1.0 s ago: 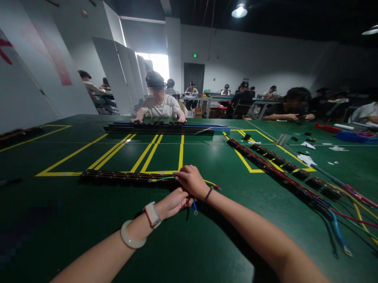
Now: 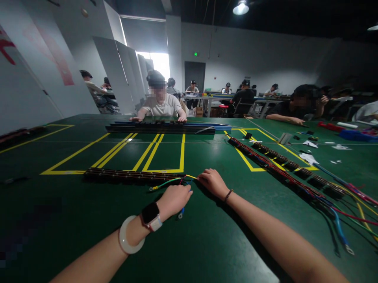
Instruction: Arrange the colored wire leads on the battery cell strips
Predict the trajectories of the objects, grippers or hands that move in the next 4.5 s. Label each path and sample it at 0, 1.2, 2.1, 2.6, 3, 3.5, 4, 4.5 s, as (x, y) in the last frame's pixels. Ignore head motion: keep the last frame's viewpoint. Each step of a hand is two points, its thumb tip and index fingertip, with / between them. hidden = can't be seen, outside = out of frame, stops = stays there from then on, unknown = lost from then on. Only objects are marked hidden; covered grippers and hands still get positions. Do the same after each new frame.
short battery cell strip with colored leads: (136, 176) (137, 177) (137, 177) (137, 177) (138, 177) (137, 177) (154, 174) (152, 172)
left hand: (192, 192)/(187, 194) (195, 197)/(201, 191) (193, 191)/(195, 191) (197, 186)/(198, 191) (196, 187)/(196, 189) (196, 185)/(199, 186) (202, 194)/(204, 196) (202, 194)/(204, 197)
right hand: (198, 179)/(198, 179) (198, 180)/(198, 179) (193, 189)/(196, 187) (194, 189)/(197, 191) (195, 188)/(196, 189) (195, 186)/(196, 183) (207, 167)/(204, 160) (188, 166)/(191, 160)

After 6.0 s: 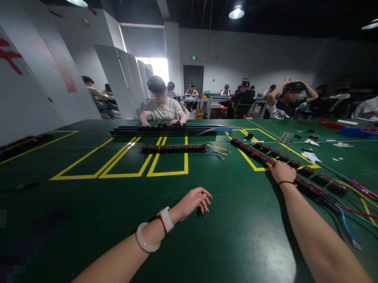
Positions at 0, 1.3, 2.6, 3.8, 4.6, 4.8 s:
long battery cell strip with red wires: (278, 171) (192, 169) (155, 186) (145, 181) (147, 176) (144, 176)
black plastic end cap: hidden (304, 200) hidden (223, 195) stops
left hand: (208, 195)/(211, 198) (209, 199)/(212, 203) (200, 196)/(200, 180) (202, 193)/(201, 197) (201, 188)/(202, 191) (200, 188)/(201, 191)
right hand: (267, 164)/(275, 167) (202, 168)/(209, 170) (222, 180)/(222, 182) (207, 180)/(202, 183) (202, 194)/(202, 192) (201, 186)/(200, 181)

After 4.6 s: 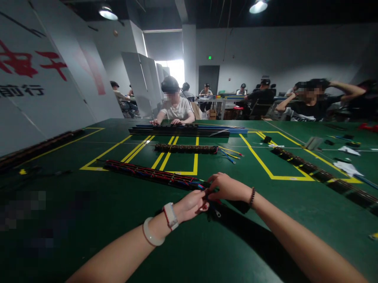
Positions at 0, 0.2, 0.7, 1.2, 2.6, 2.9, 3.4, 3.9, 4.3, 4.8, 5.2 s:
black plastic end cap: (235, 204) (233, 202) (228, 194) (241, 187) (241, 188) (240, 187) (241, 185) (240, 184) (238, 189) (231, 192) (232, 209)
left hand: (209, 191)/(210, 194) (208, 191)/(208, 194) (208, 192)/(208, 196) (207, 191)/(208, 194) (207, 190)/(208, 193) (207, 188)/(206, 195) (207, 192)/(203, 203) (208, 197)/(209, 201) stops
right hand: (210, 198)/(210, 195) (209, 189)/(208, 184) (213, 181)/(217, 182) (210, 186)/(208, 183) (208, 185)/(205, 174) (211, 184)/(207, 179) (211, 184)/(206, 179) (201, 188)/(197, 173) (220, 178)/(213, 171) (220, 190)/(215, 184) (212, 197)/(214, 195)

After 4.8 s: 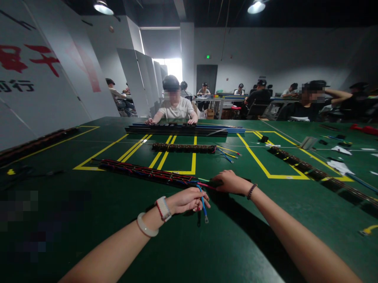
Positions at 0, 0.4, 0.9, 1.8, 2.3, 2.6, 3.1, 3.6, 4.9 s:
black plastic end cap: (229, 191) (230, 209) (232, 204) (238, 181) (236, 181) (236, 181) (236, 181) (238, 182) (232, 183)
right hand: (218, 189)/(213, 184) (210, 197)/(212, 195) (210, 191)/(213, 191) (212, 185)/(209, 183) (209, 193)/(204, 190) (193, 174)/(197, 178) (197, 183)/(197, 176) (213, 182)/(212, 182) (215, 175)/(210, 168)

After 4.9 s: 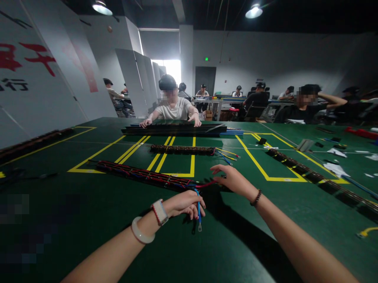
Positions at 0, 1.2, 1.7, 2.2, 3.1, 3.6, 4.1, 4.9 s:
black plastic end cap: (232, 186) (227, 218) (231, 200) (233, 180) stops
left hand: (205, 198)/(204, 207) (208, 200)/(208, 203) (207, 198)/(207, 203) (207, 199)/(206, 204) (203, 192)/(205, 196) (203, 200)/(205, 196) (205, 193)/(205, 196) (204, 197)/(201, 202)
right hand: (215, 178)/(210, 171) (209, 204)/(212, 200) (213, 188)/(219, 188) (213, 181)/(214, 179) (205, 185)/(204, 187) (186, 175)/(190, 178) (213, 186)/(207, 179) (212, 185)/(207, 174)

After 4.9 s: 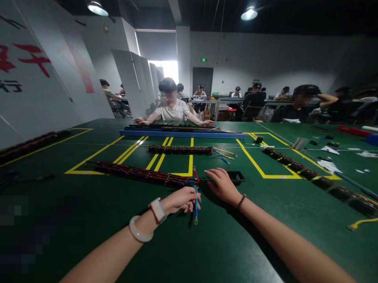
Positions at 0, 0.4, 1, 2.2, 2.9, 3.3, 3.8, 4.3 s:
black plastic end cap: (232, 178) (232, 178) (231, 179) (226, 198) (234, 182) stops
right hand: (210, 183)/(205, 173) (200, 187)/(198, 172) (218, 191)/(208, 180) (210, 189)/(212, 189) (208, 185)/(205, 182) (205, 198)/(198, 191) (190, 179)/(194, 182) (199, 188)/(197, 180)

